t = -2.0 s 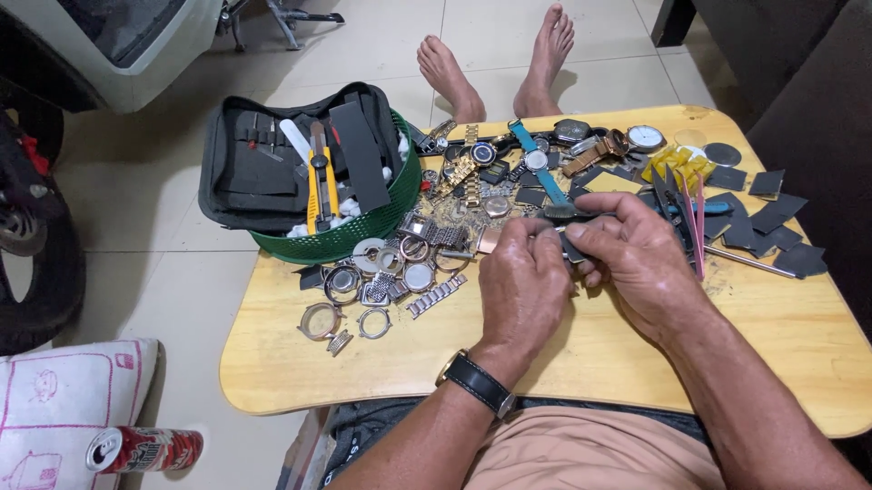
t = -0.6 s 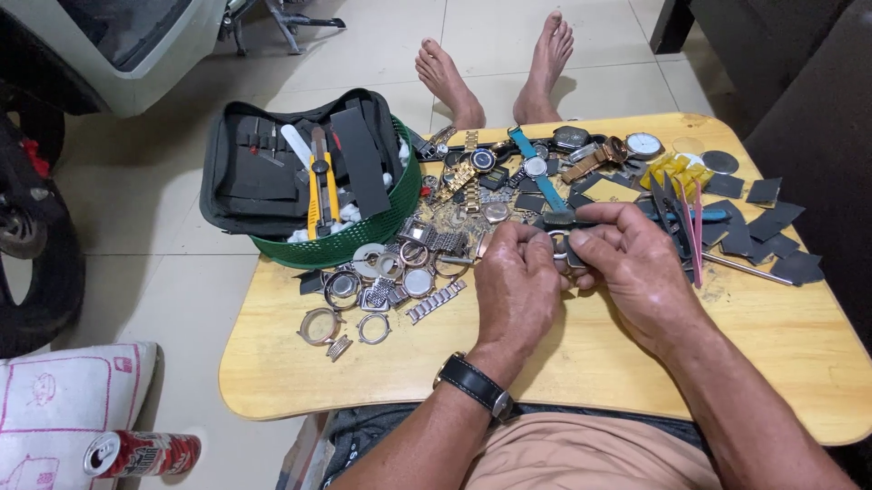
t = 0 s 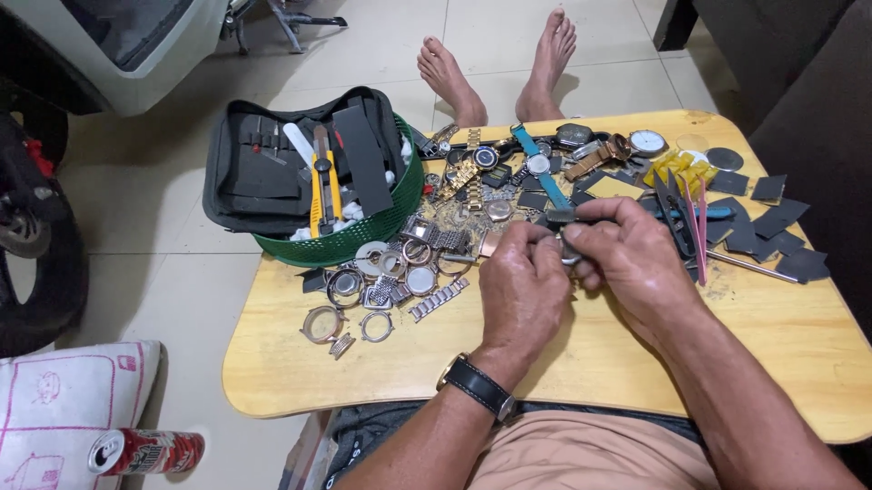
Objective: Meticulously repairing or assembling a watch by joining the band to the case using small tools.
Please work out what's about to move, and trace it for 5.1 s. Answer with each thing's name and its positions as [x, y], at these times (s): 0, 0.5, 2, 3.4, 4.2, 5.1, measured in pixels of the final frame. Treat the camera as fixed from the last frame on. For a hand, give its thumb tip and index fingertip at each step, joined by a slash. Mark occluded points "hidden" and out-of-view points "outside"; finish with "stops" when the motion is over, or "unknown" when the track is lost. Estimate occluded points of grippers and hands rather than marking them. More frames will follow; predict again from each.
small dark sandpaper piece: [571, 245] [574, 242] [577, 237] [587, 232] [572, 240] [577, 234]
right hand: [566, 229]/[578, 212] [574, 229]/[587, 213] [580, 223]/[590, 212] [596, 220]/[605, 199] [573, 231]/[580, 220] [581, 222]/[586, 207]

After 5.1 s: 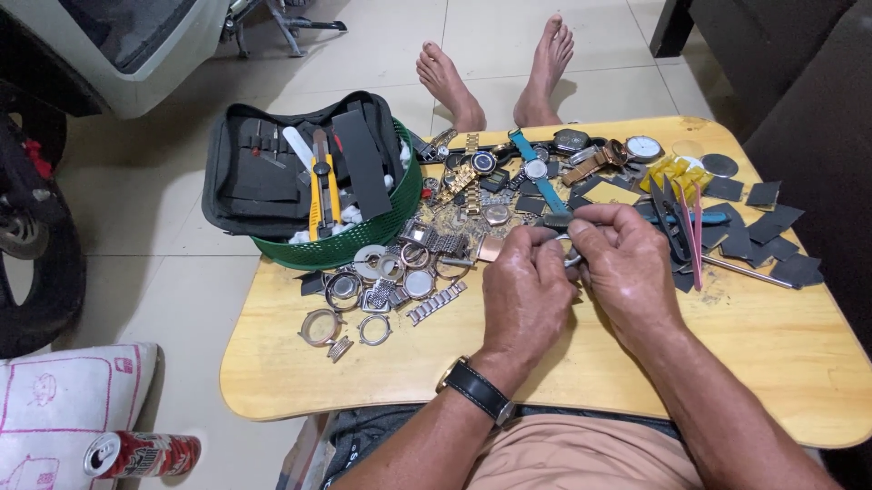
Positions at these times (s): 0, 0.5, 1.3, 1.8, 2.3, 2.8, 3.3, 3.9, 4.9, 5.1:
silver watch case: [568, 250] [569, 254] [547, 244] [551, 247] [546, 247] [555, 252] [549, 246] stops
small dark sandpaper piece: [572, 237] [574, 236] [554, 233] [554, 230] [544, 232] [556, 234] stops
left hand: [552, 246]/[560, 239] [559, 251]/[567, 248] [526, 236]/[536, 235] [531, 240]/[540, 242] [528, 238]/[538, 236] [538, 246]/[551, 238] [530, 240]/[539, 238] [535, 244]/[545, 238] [531, 239]/[539, 232] [532, 239]/[537, 236]
right hand: [576, 225]/[581, 210] [579, 229]/[587, 208] [560, 223]/[566, 201] [557, 218]/[566, 205] [548, 226]/[550, 225] [562, 223]/[566, 213] [554, 227]/[557, 218] [558, 216]/[558, 210] [565, 219]/[567, 210] [561, 224]/[568, 211]

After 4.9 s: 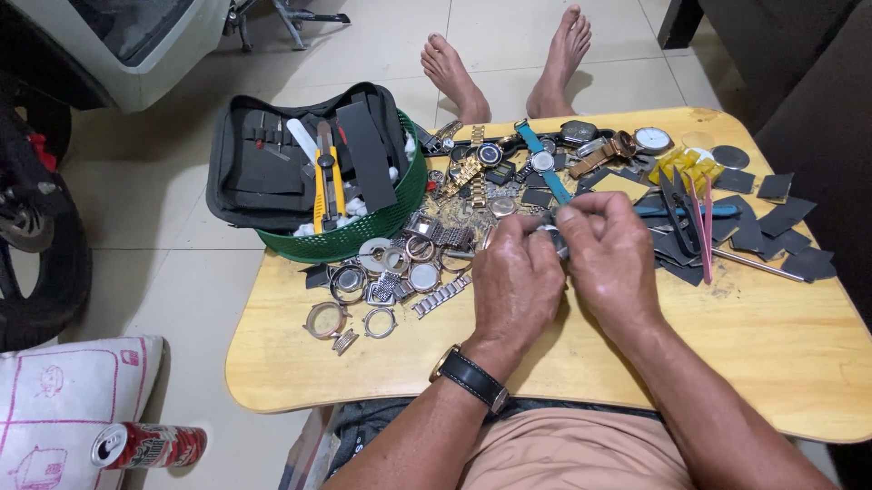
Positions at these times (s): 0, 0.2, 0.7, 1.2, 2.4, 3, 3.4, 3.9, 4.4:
silver watch case: [555, 241] [555, 241] [554, 241] [556, 244] [560, 242] [549, 240] [560, 244] [571, 254] [565, 253]
left hand: [539, 234]/[546, 227] [540, 234]/[545, 231] [535, 232]/[540, 230] [537, 233]/[545, 232] [541, 231]/[552, 234] [531, 230]/[542, 231] [539, 228]/[549, 225] [545, 234]/[542, 212] [538, 233]/[537, 213]
right hand: [573, 214]/[575, 205] [569, 219]/[576, 205] [576, 216]/[579, 207] [572, 223]/[580, 218] [577, 218]/[581, 207] [556, 227]/[567, 212] [560, 219]/[573, 206] [559, 214]/[568, 212] [559, 230]/[567, 218]

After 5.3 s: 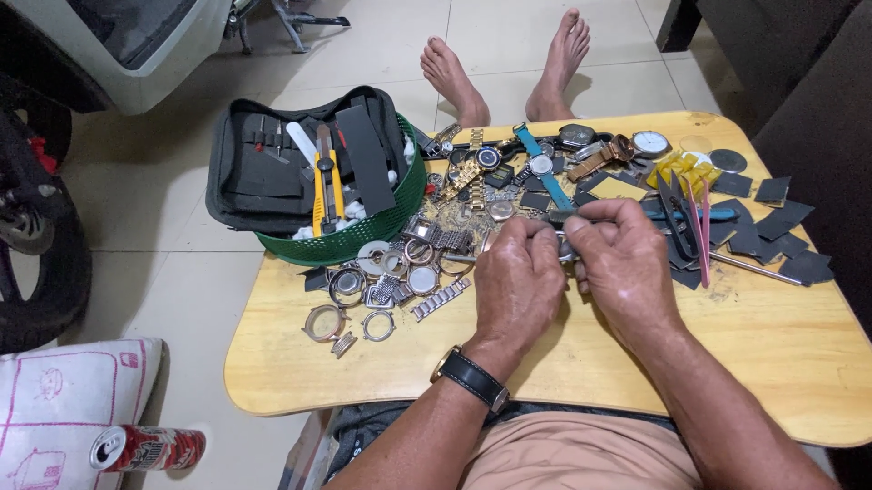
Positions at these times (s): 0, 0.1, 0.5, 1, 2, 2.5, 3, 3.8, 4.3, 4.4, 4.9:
left hand: [541, 235]/[551, 236] [546, 234]/[552, 237] [546, 230]/[554, 233] [548, 231]/[556, 236] [545, 234]/[557, 242] [537, 230]/[540, 216] [555, 234]/[551, 213] [553, 231]/[546, 213] [548, 238]/[542, 212] [552, 242]/[551, 214] [547, 242]/[544, 216]

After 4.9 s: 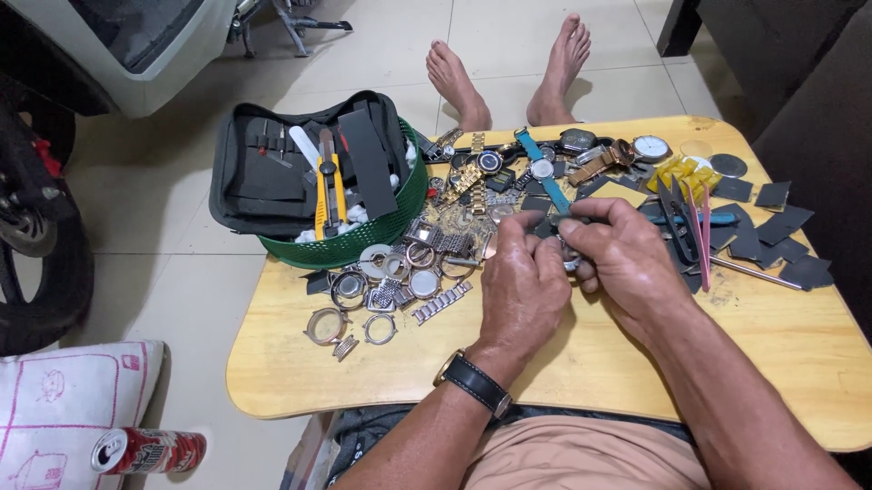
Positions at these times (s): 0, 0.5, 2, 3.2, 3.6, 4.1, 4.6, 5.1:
small dark sandpaper piece: [550, 229] [561, 242] [566, 229] [563, 244] [548, 228] [556, 240] [571, 227] [565, 234]
left hand: [545, 243]/[541, 218] [542, 240]/[543, 216] [541, 233]/[551, 231] [537, 236]/[538, 213] [543, 242]/[539, 217] [533, 233]/[535, 211] [544, 237]/[556, 233] [541, 234]/[549, 234]
right hand: [565, 223]/[576, 207] [559, 233]/[577, 210] [577, 213]/[583, 205] [563, 233]/[574, 220] [563, 223]/[566, 213] [563, 232]/[571, 219] [580, 212]/[588, 205] [571, 222]/[583, 209]

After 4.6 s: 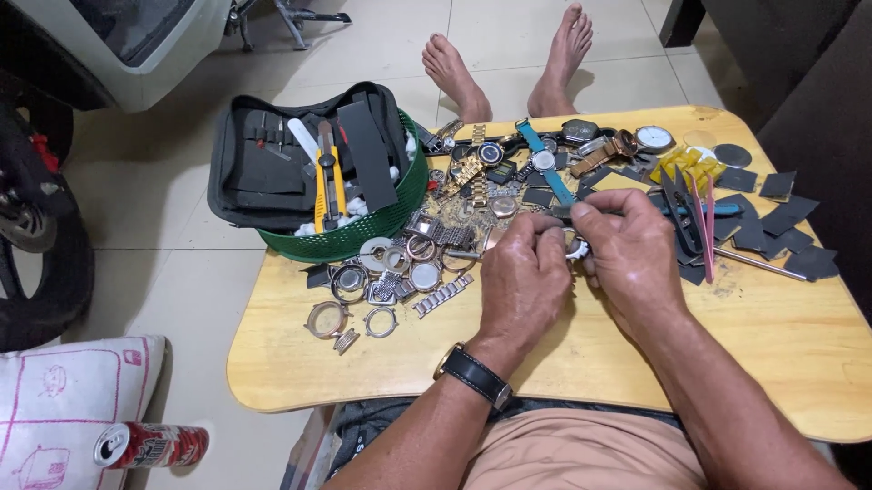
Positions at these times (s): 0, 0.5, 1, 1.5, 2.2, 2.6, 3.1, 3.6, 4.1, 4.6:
left hand: [548, 234]/[560, 230] [545, 230]/[552, 231] [548, 234]/[555, 235] [556, 241]/[561, 244] [555, 238]/[561, 241] [542, 228]/[547, 230] [538, 228]/[550, 223] [539, 229]/[536, 216] [555, 230]/[544, 213] [562, 233]/[556, 226]
right hand: [584, 208]/[593, 201] [575, 218]/[587, 206] [570, 221]/[581, 206] [575, 213]/[587, 209] [571, 208]/[583, 206] [566, 218]/[578, 212] [569, 220]/[567, 215] [570, 224]/[581, 210] [582, 220]/[591, 209] [592, 216]/[602, 203]

